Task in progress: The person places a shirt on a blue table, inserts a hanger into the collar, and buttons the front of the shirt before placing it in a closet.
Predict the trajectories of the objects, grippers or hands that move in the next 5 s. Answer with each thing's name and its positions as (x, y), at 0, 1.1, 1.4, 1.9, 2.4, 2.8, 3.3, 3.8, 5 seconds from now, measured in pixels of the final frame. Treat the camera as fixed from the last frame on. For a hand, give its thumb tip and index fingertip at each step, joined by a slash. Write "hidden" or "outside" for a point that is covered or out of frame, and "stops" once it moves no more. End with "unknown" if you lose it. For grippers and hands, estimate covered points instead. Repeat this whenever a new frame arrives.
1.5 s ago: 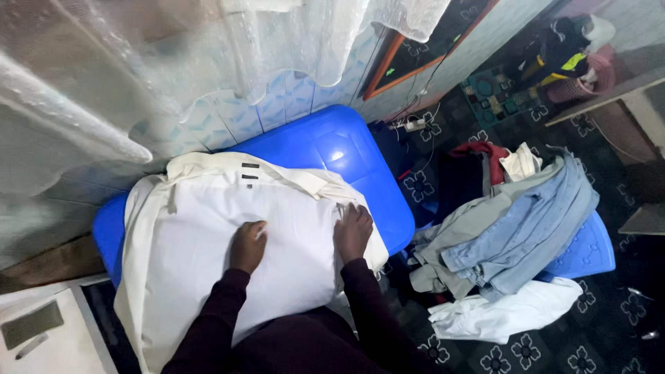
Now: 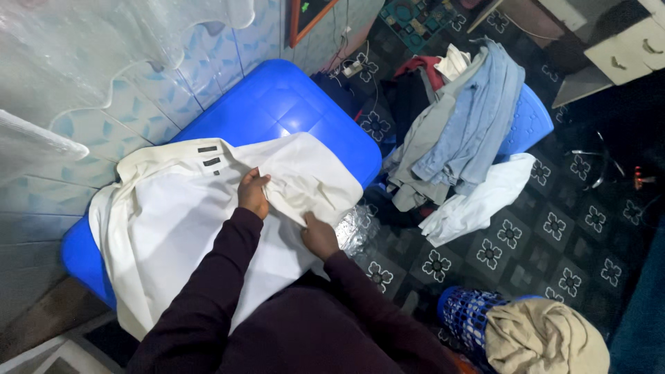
cream button-up shirt: (213, 229) (219, 198) (220, 206) (242, 214) (234, 205) (225, 191) (225, 195) (232, 201) (250, 214)
left hand: (268, 177)/(264, 168) (267, 180)/(247, 168) (269, 177)/(248, 158) (195, 221)/(195, 213) (168, 279)/(164, 282) (146, 275)/(122, 276) (149, 289)/(147, 291) (224, 313)/(220, 308) (255, 301)/(247, 293)
right hand: (304, 229)/(306, 220) (350, 165)/(358, 166) (355, 143)/(360, 143) (343, 123)/(347, 114) (193, 172)/(179, 154) (141, 165)/(124, 140) (143, 148)/(132, 131) (187, 134)/(176, 129) (245, 283)/(242, 281)

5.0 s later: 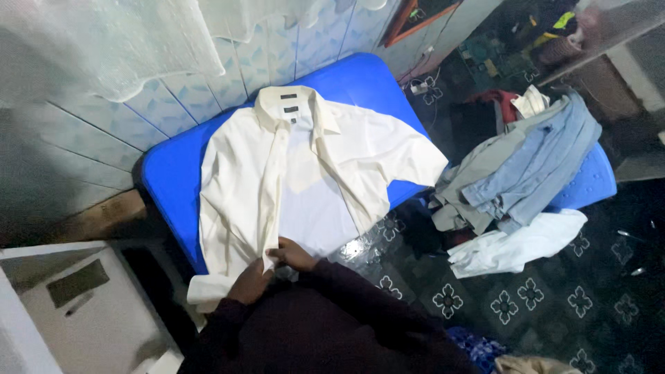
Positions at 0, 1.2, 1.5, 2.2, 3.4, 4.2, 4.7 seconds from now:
cream button-up shirt: (291, 187) (235, 192) (232, 184) (251, 190) (397, 163) (421, 199) (439, 268)
left hand: (271, 271)/(265, 261) (251, 251)/(254, 246) (209, 252)/(192, 238) (198, 252)/(193, 246) (272, 268)/(253, 248) (277, 263)/(265, 244) (274, 244)/(268, 241)
right hand: (267, 251)/(264, 249) (296, 242)/(302, 243) (289, 256)/(304, 246) (308, 259)/(313, 250) (336, 236)/(341, 236) (339, 264)/(339, 258) (363, 275)/(366, 267)

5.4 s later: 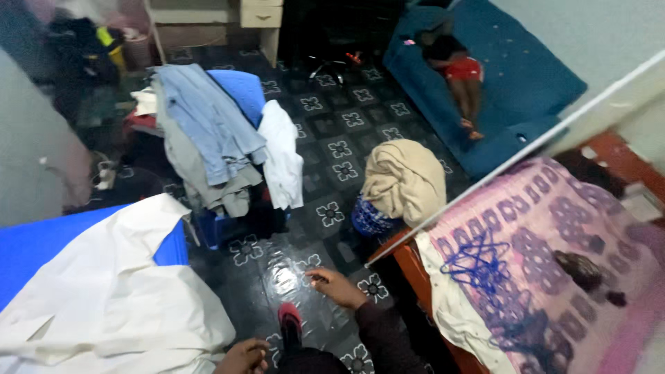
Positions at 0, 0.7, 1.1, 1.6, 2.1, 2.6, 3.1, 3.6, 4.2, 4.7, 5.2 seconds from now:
left hand: (266, 350)/(274, 346) outside outside outside (495, 334)/(497, 340) (554, 334)/(556, 340) (553, 345)/(553, 351) (537, 344)/(537, 348) (547, 330)/(546, 331) (525, 322)/(519, 322) (498, 333)/(491, 331)
right hand: (312, 284)/(306, 276) (393, 341)/(385, 326) (456, 356)/(450, 355) (541, 362)/(531, 364) outside outside (589, 373)/(585, 372) (574, 373)/outside outside (560, 363)/(561, 365) (534, 347)/(536, 349)

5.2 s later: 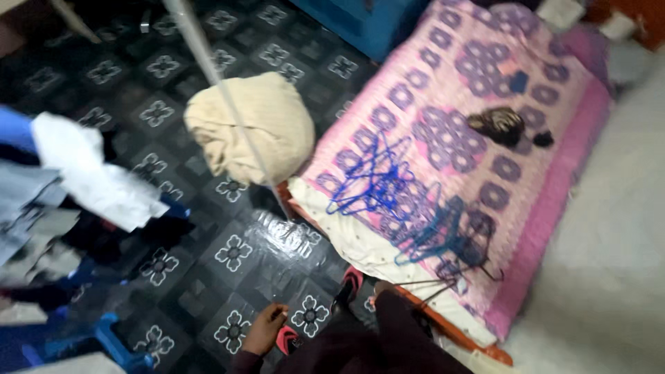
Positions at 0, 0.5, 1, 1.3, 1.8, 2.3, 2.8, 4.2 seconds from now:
cream button-up shirt: (68, 366) (68, 366) (68, 366) (68, 366) (68, 366) (68, 366) (68, 366) outside
dark brown plastic hanger: (428, 291) (328, 262) (62, 311) outside outside outside outside outside
left hand: (287, 311)/(287, 306) (200, 368)/(207, 362) outside/(130, 365) outside outside outside outside outside
right hand: (375, 272)/(375, 275) (254, 275)/(254, 277) (121, 368)/(122, 365) outside outside outside outside outside

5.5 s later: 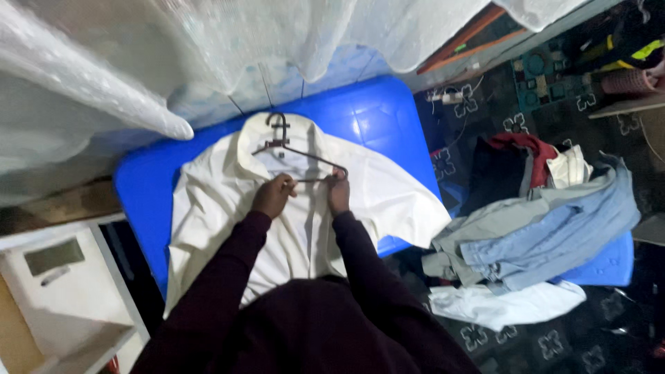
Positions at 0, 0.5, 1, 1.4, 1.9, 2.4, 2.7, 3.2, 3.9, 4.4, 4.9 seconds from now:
cream button-up shirt: (286, 213) (292, 212) (295, 211) (291, 209) (289, 211) (280, 203) (281, 209) (275, 211) (274, 221) (276, 216) (269, 219)
dark brown plastic hanger: (283, 162) (290, 162) (308, 155) (283, 148) stops
left hand: (294, 182)/(292, 182) (295, 184)/(291, 185) (294, 193)/(298, 182) (262, 211)/(265, 199) (270, 238)/(273, 217) (251, 169)/(257, 158) (253, 158)/(258, 150) (263, 163)/(258, 162) (276, 161)/(277, 159) (275, 172)/(278, 164) (266, 169)/(262, 165)
right hand: (330, 177)/(329, 173) (357, 176)/(350, 165) (315, 178)/(313, 172) (301, 182)/(310, 172) (299, 198)/(291, 177) (301, 171)/(295, 158) (302, 170)/(298, 162) (293, 176)/(288, 179) (285, 174)/(285, 173) (281, 176)/(281, 183) (276, 178)/(275, 177)

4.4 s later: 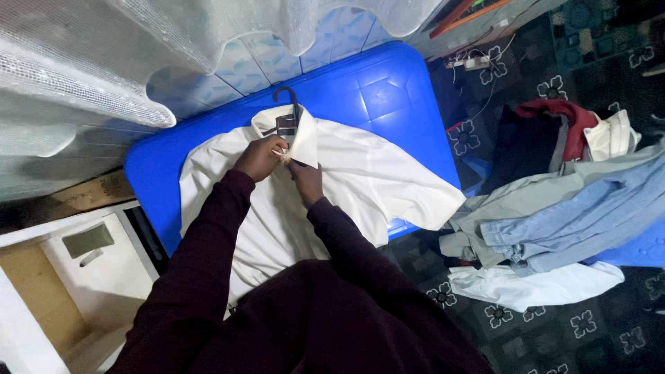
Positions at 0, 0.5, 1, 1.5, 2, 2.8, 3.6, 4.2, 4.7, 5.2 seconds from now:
cream button-up shirt: (286, 203) (279, 206) (280, 205) (279, 205) (282, 207) (284, 207) (288, 206) (298, 206) (297, 208) (297, 213)
left hand: (283, 158)/(285, 149) (273, 155)/(269, 151) (272, 156)/(273, 150) (276, 155)/(274, 151) (271, 156)/(275, 154) (276, 158)/(274, 151) (284, 151)/(286, 150) (291, 144)/(292, 143) (294, 159)/(297, 153) (293, 160)/(296, 159)
right hand: (288, 161)/(290, 169) (284, 163)/(283, 163) (282, 162)/(281, 164) (276, 155)/(277, 163) (292, 165)/(290, 170) (294, 164)/(293, 166) (291, 157)/(293, 155) (296, 161)/(291, 152) (301, 159)/(299, 160) (301, 164)/(299, 169)

